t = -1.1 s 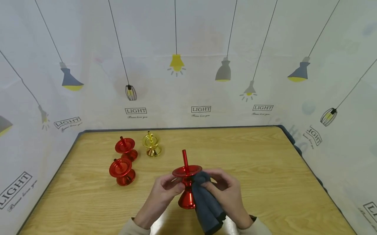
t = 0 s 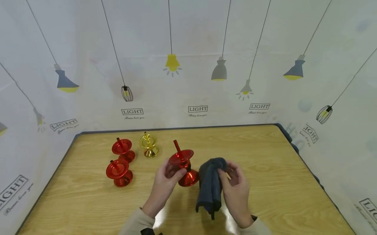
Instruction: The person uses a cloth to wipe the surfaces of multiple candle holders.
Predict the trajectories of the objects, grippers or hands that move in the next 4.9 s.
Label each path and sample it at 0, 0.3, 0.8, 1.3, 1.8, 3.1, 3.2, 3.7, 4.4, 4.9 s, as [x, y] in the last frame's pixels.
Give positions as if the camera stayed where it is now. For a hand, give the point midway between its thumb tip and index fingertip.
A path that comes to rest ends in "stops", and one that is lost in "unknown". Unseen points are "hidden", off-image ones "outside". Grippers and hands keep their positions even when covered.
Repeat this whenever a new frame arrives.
red candle holder: [185, 166] [190, 150] [190, 147] stops
gold candle holder: [150, 146] [150, 146] [150, 146] [150, 146] [152, 149] [194, 184] [194, 185] [190, 202] [194, 190] [191, 186]
dark blue-grey cloth: [210, 185] [228, 185] [233, 193] [221, 194] [222, 196] [209, 201] [209, 203] [211, 209] [212, 204] [207, 200]
left hand: [186, 160] [189, 145] [190, 143] [159, 150] [154, 146] [200, 182] [201, 184] [195, 191] [198, 191] [194, 184]
right hand: [218, 164] [237, 165] [243, 173] [230, 173] [229, 177] [213, 175] [212, 176] [209, 184] [212, 177] [209, 172]

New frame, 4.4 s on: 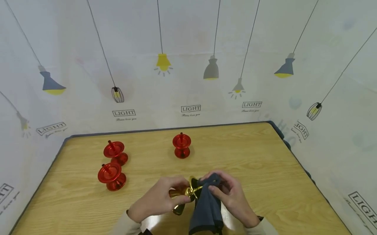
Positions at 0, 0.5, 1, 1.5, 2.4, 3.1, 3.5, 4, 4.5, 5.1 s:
gold candle holder: [188, 192] [185, 187] [185, 194] [190, 182] [190, 183] [190, 191] [191, 188] [190, 191] [189, 192] [190, 186]
dark blue-grey cloth: [207, 205] [202, 200] [204, 203] [204, 195] [205, 198] [208, 204] [208, 202] [209, 204] [209, 205] [206, 200]
left hand: [193, 192] [189, 186] [190, 192] [193, 179] [194, 182] [195, 185] [195, 187] [196, 188] [195, 193] [193, 186]
right hand: [206, 178] [203, 173] [202, 177] [208, 169] [208, 171] [209, 175] [211, 175] [209, 176] [209, 177] [209, 173]

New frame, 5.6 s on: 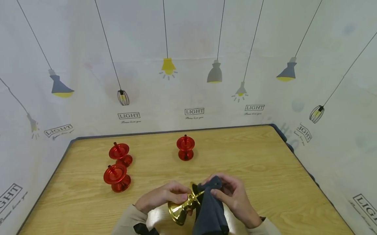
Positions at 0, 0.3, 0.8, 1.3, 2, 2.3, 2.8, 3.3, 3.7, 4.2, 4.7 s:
gold candle holder: [189, 202] [192, 188] [190, 191] [192, 189] [191, 199] [195, 189] [192, 211] [186, 190] [192, 191] stops
dark blue-grey cloth: [210, 208] [209, 201] [208, 203] [208, 201] [212, 208] [211, 203] [217, 212] [206, 196] stops
left hand: [188, 195] [196, 185] [194, 188] [196, 187] [196, 193] [197, 187] [197, 205] [188, 185] [194, 185] [193, 183] [193, 182]

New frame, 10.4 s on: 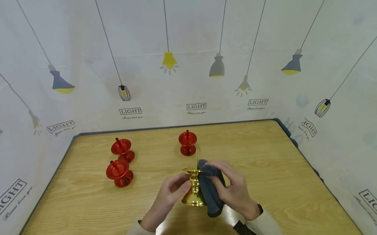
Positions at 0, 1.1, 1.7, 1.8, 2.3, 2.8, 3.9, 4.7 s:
gold candle holder: [195, 182] [194, 178] [194, 181] [194, 179] [192, 182] [193, 180] [187, 172] [188, 183]
dark blue-grey cloth: [211, 188] [208, 186] [209, 188] [208, 187] [208, 190] [207, 188] [206, 197] [207, 204]
left hand: [196, 179] [196, 174] [195, 179] [197, 176] [196, 178] [197, 177] [190, 167] [189, 175]
right hand: [206, 167] [204, 166] [204, 166] [204, 166] [204, 166] [203, 169] [206, 174] [202, 178]

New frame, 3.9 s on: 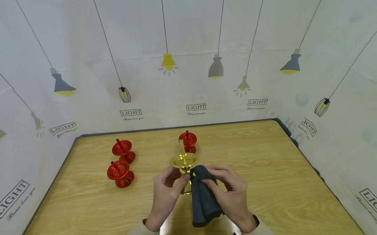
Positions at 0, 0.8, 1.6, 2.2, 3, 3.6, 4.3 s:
gold candle holder: [186, 172] [188, 183] [189, 183] [189, 183] [189, 181] [190, 178] [187, 177]
dark blue-grey cloth: [204, 196] [206, 204] [207, 204] [208, 204] [206, 203] [204, 200] [202, 198]
left hand: [189, 167] [189, 175] [190, 175] [191, 176] [191, 174] [192, 173] [189, 172]

